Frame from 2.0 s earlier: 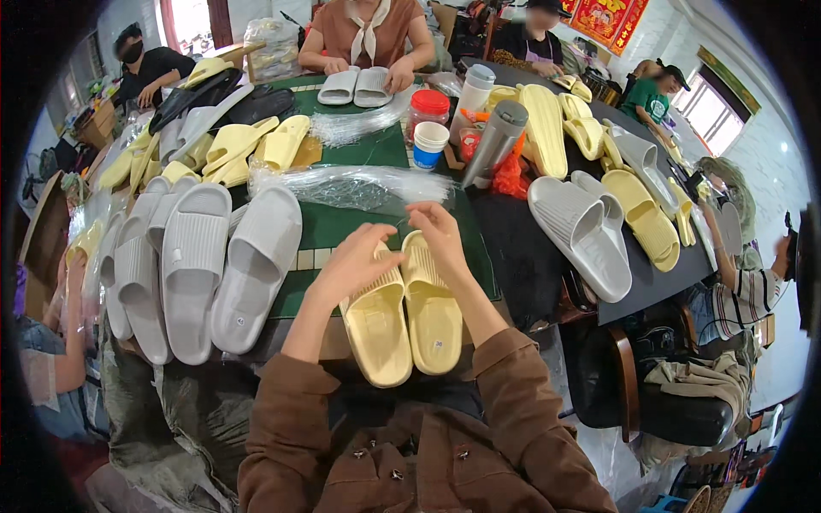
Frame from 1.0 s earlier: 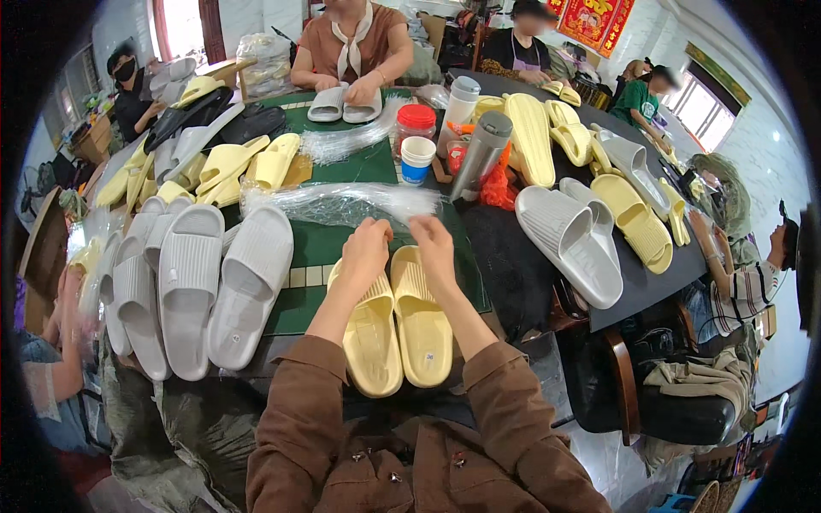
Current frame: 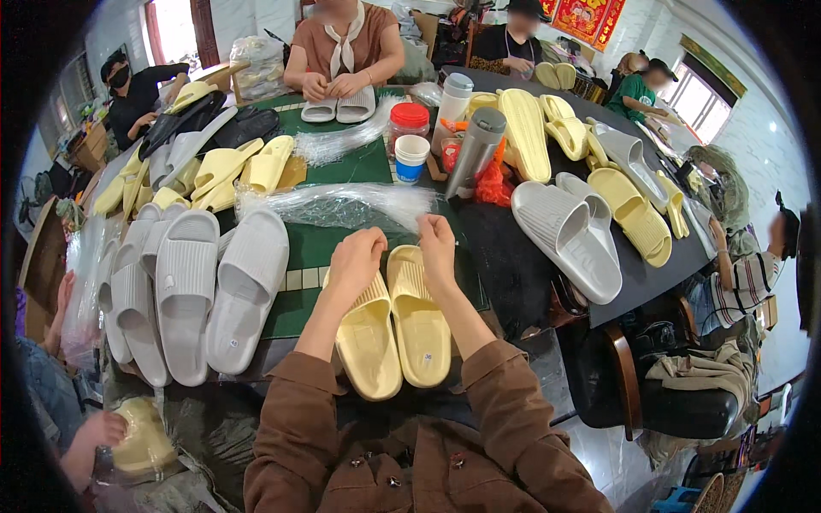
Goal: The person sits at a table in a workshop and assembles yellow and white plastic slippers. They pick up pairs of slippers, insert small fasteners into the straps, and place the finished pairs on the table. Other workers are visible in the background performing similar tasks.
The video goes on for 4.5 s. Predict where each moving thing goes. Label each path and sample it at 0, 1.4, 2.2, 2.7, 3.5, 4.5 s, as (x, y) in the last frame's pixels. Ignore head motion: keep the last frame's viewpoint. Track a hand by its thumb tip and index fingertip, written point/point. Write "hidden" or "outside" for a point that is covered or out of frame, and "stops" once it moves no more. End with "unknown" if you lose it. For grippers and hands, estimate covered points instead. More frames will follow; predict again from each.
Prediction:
thin clear plastic fastener: (404, 233) (379, 241) stops
right hand: (421, 218)/(417, 220) (387, 237)/(385, 237) (387, 236)/(387, 236) (385, 239)/(386, 239) (402, 225)/(399, 230) (387, 234)/(390, 238)

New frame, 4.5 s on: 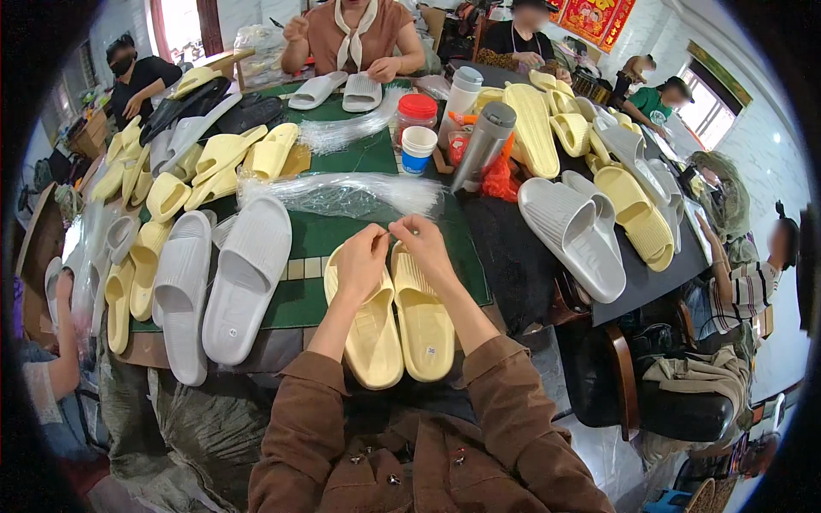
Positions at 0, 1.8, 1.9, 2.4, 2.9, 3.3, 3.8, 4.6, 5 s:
yellow slipper: (368, 321) (368, 321) (368, 321) (368, 321) (361, 302) (368, 301) (364, 305) (333, 287) (110, 245)
yellow slipper: (423, 310) (423, 310) (423, 310) (423, 310) (422, 309) (426, 307) (425, 304) (409, 298) (173, 236)
thin clear plastic fastener: (389, 231) (380, 225) (384, 224) (401, 231) (411, 232) hidden hidden hidden hidden
left hand: (384, 235)/(382, 237) (357, 224)/(358, 226) (361, 224)/(361, 227) (396, 269)/(400, 261) (408, 341)/(402, 305) (412, 337)/(401, 295) (416, 334)/(403, 293) (390, 319)/(377, 292) (153, 256)/(148, 249)
right hand: (394, 225)/(396, 229) (400, 221)/(398, 223) (404, 218)/(403, 220) (415, 214)/(414, 215) (420, 211)/(414, 212) (519, 215)/(509, 201) (600, 227)/(616, 217) (585, 215)/(591, 207) (586, 215)/(591, 207)

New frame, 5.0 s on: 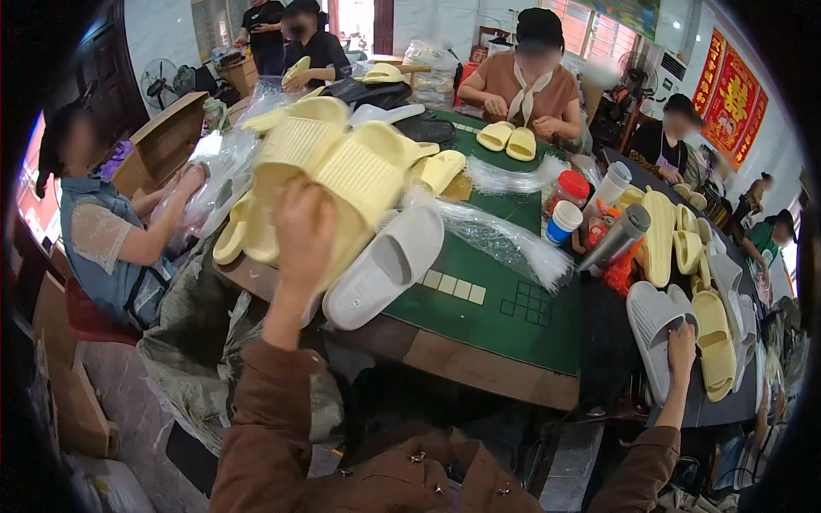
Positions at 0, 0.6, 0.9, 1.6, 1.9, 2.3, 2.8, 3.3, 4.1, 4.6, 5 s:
yellow slipper: (287, 173) (235, 220) (242, 226) stops
yellow slipper: (353, 199) (274, 217) (286, 217) stops
light grey slipper: (653, 336) (649, 336) (651, 339) (609, 351) (513, 331) (478, 342) (455, 330) (461, 342) stops
light grey slipper: (682, 315) (678, 314) (681, 317) (649, 310) (566, 295) (540, 321) (520, 332) (539, 344) stops
left hand: (325, 205)/(321, 196) (258, 222)/(253, 209) (299, 201)/(293, 180) (422, 280)/(435, 260) (478, 336)/(484, 300) (454, 347)/(473, 309) (431, 323)/(451, 283) (461, 333)/(469, 297) (502, 329)/(512, 311) stops
right hand: (673, 329)/(679, 323) (672, 328)/(683, 308) (675, 327)/(677, 326) (646, 364)/(647, 336) (550, 341)/(550, 310) (551, 327)/(562, 303) (530, 346)/(543, 321) (556, 338)/(559, 326) (564, 286)/(564, 275) (562, 303)/(566, 289) (574, 298)/(565, 289)

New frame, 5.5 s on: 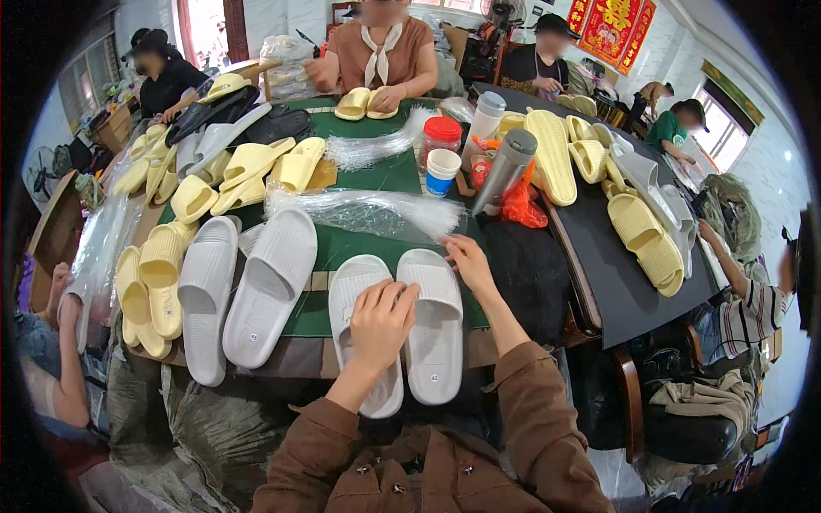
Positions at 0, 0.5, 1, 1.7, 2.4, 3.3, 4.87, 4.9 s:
thin clear plastic fastener: hidden (451, 239) (457, 237) (417, 384) (428, 354) (412, 355) (416, 314) (415, 314)
left hand: (407, 306)/(413, 286) (417, 304)/(421, 287) (419, 304)/(423, 287) (347, 273)/(357, 261) (415, 379)/(431, 376) (388, 347)/(390, 329) (420, 315)/(402, 312) (420, 315)/(402, 312)
right hand: (450, 244)/(441, 241) (464, 237)/(456, 237) (467, 245)/(462, 237) (434, 384)/(412, 392) (446, 315)/(434, 319) (448, 334)/(438, 330) (426, 307)/(427, 305) (429, 310)/(429, 304)

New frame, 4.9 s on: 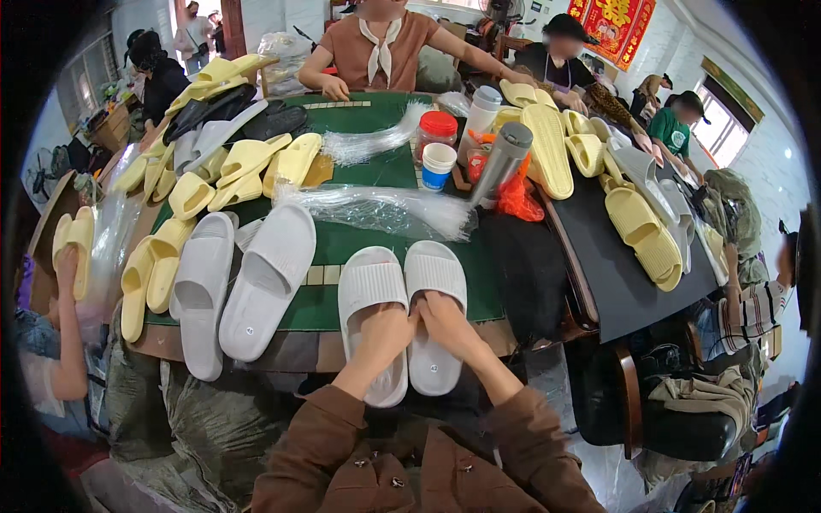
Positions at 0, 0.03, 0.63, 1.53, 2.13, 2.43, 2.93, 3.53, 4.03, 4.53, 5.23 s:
thin clear plastic fastener: (412, 308) (411, 308) (403, 262) (397, 259) (400, 250) (397, 244) (400, 242) (396, 236) stops
left hand: (415, 309)/(398, 306) (416, 309)/(398, 306) (421, 306)/(399, 307) (418, 305)/(398, 306) (419, 328)/(402, 308) (395, 253)/(390, 244) (396, 243)/(394, 244) (396, 242)/(395, 242) stops
right hand: (422, 301)/(422, 299) (424, 304)/(424, 298) (405, 247)/(411, 246) (393, 249)/(393, 249) (403, 238)/(402, 237) (407, 232)/(406, 231) (408, 229)/(404, 231) (409, 229)/(395, 234) (403, 241)/(392, 227) (405, 235)/(396, 225) (400, 239)/(391, 229)

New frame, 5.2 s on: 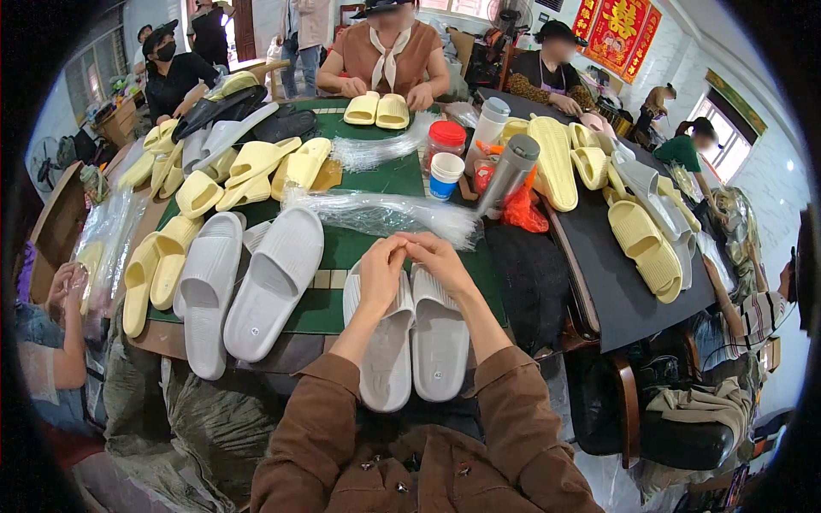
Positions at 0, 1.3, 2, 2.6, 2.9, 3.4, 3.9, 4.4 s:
left hand: (403, 249)/(404, 242) (404, 251)/(404, 247) (392, 248)/(399, 241) (387, 247)/(387, 231) (396, 251)/(402, 244) (411, 255)/(411, 255) stops
right hand: (410, 245)/(400, 236) (426, 228)/(407, 234) (455, 218)/(437, 234) (446, 226)/(439, 210) (434, 228)/(426, 212) (452, 230)/(443, 221) (630, 263)/(620, 254) (663, 280)/(658, 274)

